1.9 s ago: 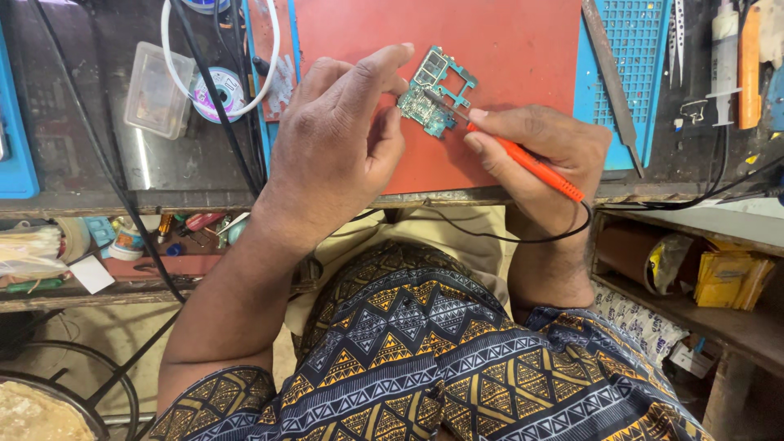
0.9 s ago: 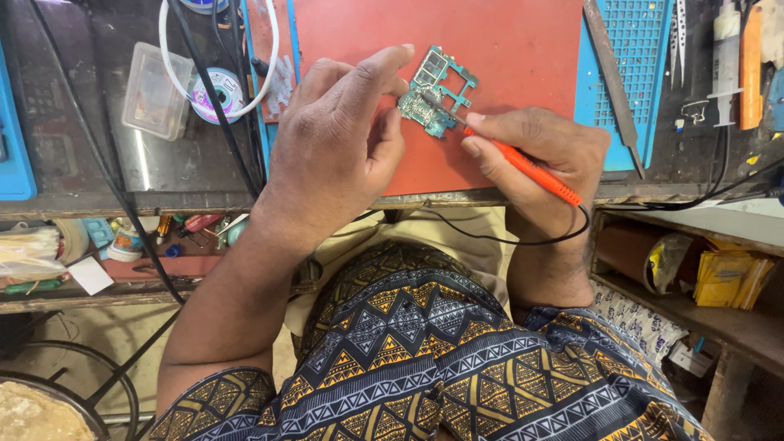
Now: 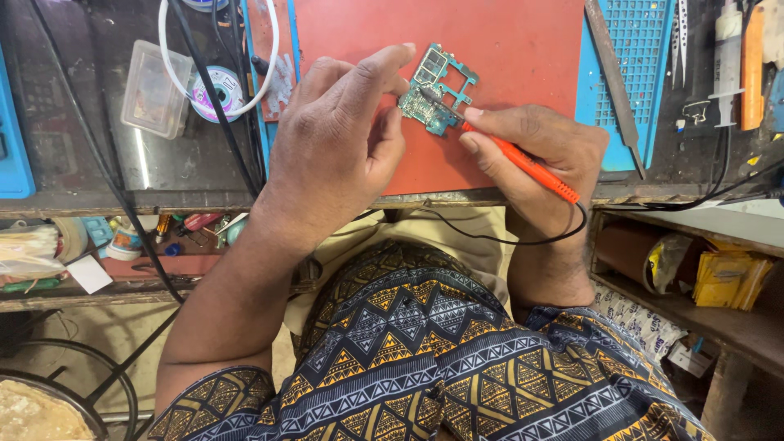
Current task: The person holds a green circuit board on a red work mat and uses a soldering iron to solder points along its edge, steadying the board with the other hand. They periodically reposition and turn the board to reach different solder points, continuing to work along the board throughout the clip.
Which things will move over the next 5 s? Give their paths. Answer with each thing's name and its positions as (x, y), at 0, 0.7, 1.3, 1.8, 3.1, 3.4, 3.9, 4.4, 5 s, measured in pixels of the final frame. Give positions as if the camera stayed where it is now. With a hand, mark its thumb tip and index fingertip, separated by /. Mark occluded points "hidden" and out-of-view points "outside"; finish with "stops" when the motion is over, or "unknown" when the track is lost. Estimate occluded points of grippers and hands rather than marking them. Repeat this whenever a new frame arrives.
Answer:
right hand: (466, 143)/(472, 113) (465, 142)/(472, 113) (471, 151)/(476, 130) (465, 156)/(470, 132) (458, 157)/(463, 127) (460, 156)/(467, 131) (467, 157)/(473, 129) stops

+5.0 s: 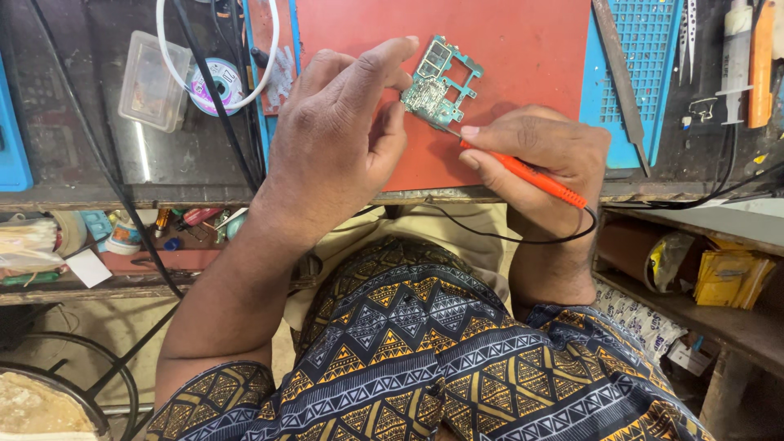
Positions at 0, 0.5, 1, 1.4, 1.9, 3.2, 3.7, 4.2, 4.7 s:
orange-handled soldering iron: (511, 164) (520, 159) (522, 161) (569, 154) (529, 178) (528, 175) (528, 171) (522, 175) (519, 181)
left hand: (393, 110)/(402, 49) (389, 112)/(404, 49) (395, 113)/(404, 50) (417, 133)/(424, 47) (420, 132)/(408, 33) (420, 131)/(408, 43) (420, 131)/(408, 42) (426, 128)/(409, 41) (429, 131)/(419, 38)
right hand: (471, 154)/(477, 131) (473, 156)/(479, 133) (478, 152)/(486, 131) (549, 120)/(538, 112) (506, 160)/(515, 142) (500, 162)/(503, 144) stops

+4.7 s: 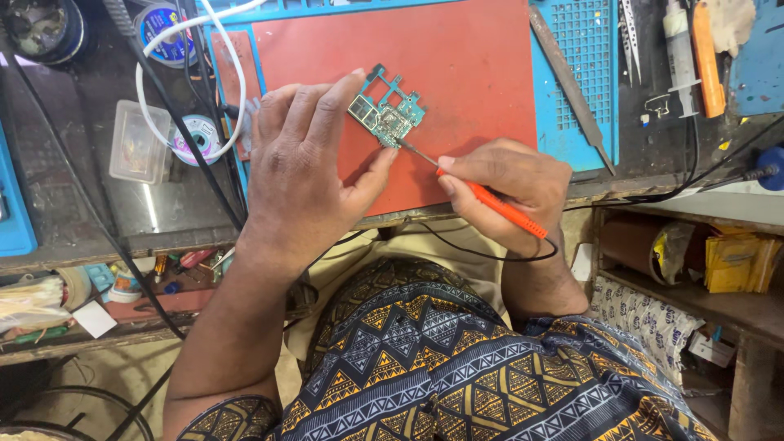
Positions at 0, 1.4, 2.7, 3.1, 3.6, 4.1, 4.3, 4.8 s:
orange-handled soldering iron: (477, 191) (473, 190) (481, 187) (481, 182) (476, 184) (473, 187) (479, 176) (479, 175)

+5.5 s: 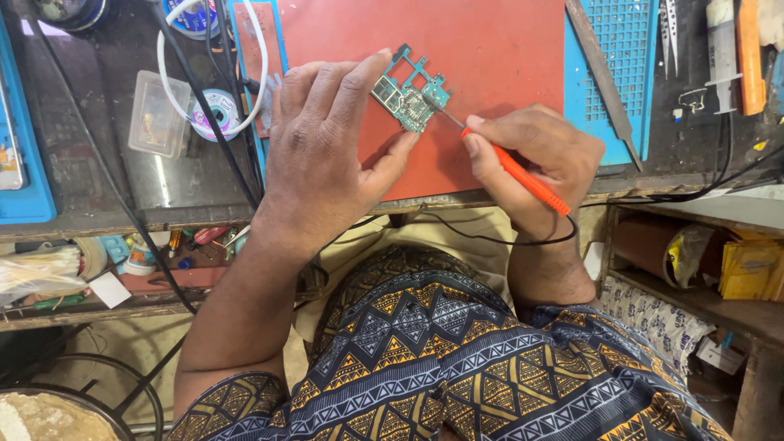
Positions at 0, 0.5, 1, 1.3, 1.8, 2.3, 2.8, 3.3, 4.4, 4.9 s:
green circuit board: (409, 91) (409, 91) (409, 92) (409, 91) (409, 92) (409, 91) (409, 92) (409, 92) (425, 104) (427, 101)
orange-handled soldering iron: (501, 158) (499, 157) (498, 155) (488, 164) (482, 162) (492, 152) (489, 154) (489, 152) (498, 162) (499, 162)
right hand: (469, 148)/(470, 132) (465, 147)/(469, 131) (464, 146)/(466, 128) (460, 146)/(462, 124) (455, 143)/(458, 120) (457, 141)/(460, 116) (457, 140)/(462, 121) (457, 138)/(463, 114) (469, 144)/(471, 125) (468, 141)/(473, 123)

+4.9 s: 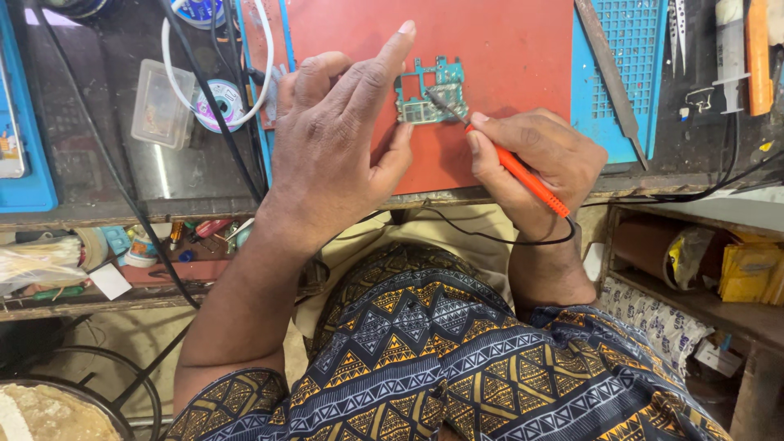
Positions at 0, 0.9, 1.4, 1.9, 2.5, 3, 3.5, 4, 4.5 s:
green circuit board: (432, 93) (436, 85) (438, 84) (438, 81) (433, 116) (418, 102) stops
orange-handled soldering iron: (503, 157) (505, 160) (507, 156) (505, 151) (536, 170) (495, 170) (493, 168) (485, 171) (487, 173)
left hand: (398, 132)/(400, 38) (415, 141)/(405, 116) (417, 141)/(407, 119) (415, 138)/(407, 119) (427, 162)/(407, 120) (400, 145)/(378, 60) (401, 140)/(375, 54) (401, 139)/(379, 57) (401, 141)/(381, 61)
right hand: (473, 135)/(478, 117) (478, 136)/(480, 117) (478, 132)/(482, 116) (473, 128)/(478, 110) (503, 151)/(511, 126) (463, 144)/(467, 129) (458, 142)/(463, 127) (450, 146)/(456, 129) (453, 150)/(463, 133)

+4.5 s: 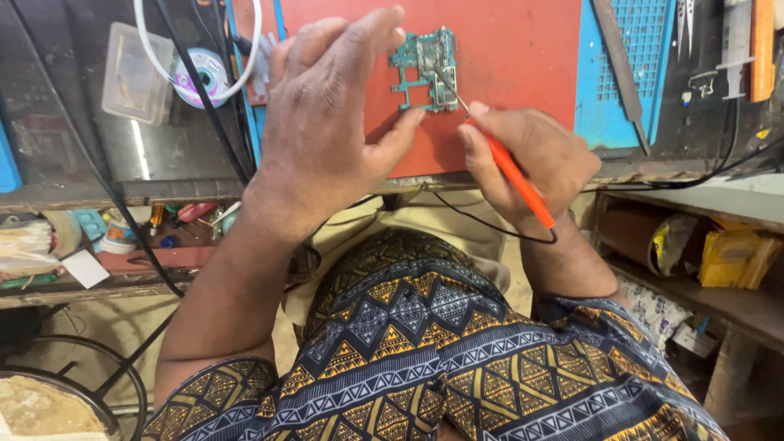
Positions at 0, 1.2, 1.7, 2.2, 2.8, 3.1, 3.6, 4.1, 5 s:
green circuit board: (428, 70) (417, 61) (418, 57) (417, 57) (415, 52) (409, 47) stops
orange-handled soldering iron: (497, 152) (487, 142) (489, 141) (489, 140) (501, 141) (489, 137) (490, 133) stops
left hand: (406, 116)/(389, 22) (400, 111)/(377, 11) stops
right hand: (461, 127)/(474, 107) (453, 117)/(462, 103) (453, 114)/(462, 102) (455, 112)/(464, 102) (462, 110)/(471, 98) (455, 107)/(464, 93) (453, 106)/(464, 95) (453, 105)/(461, 94) (454, 100)/(463, 88)

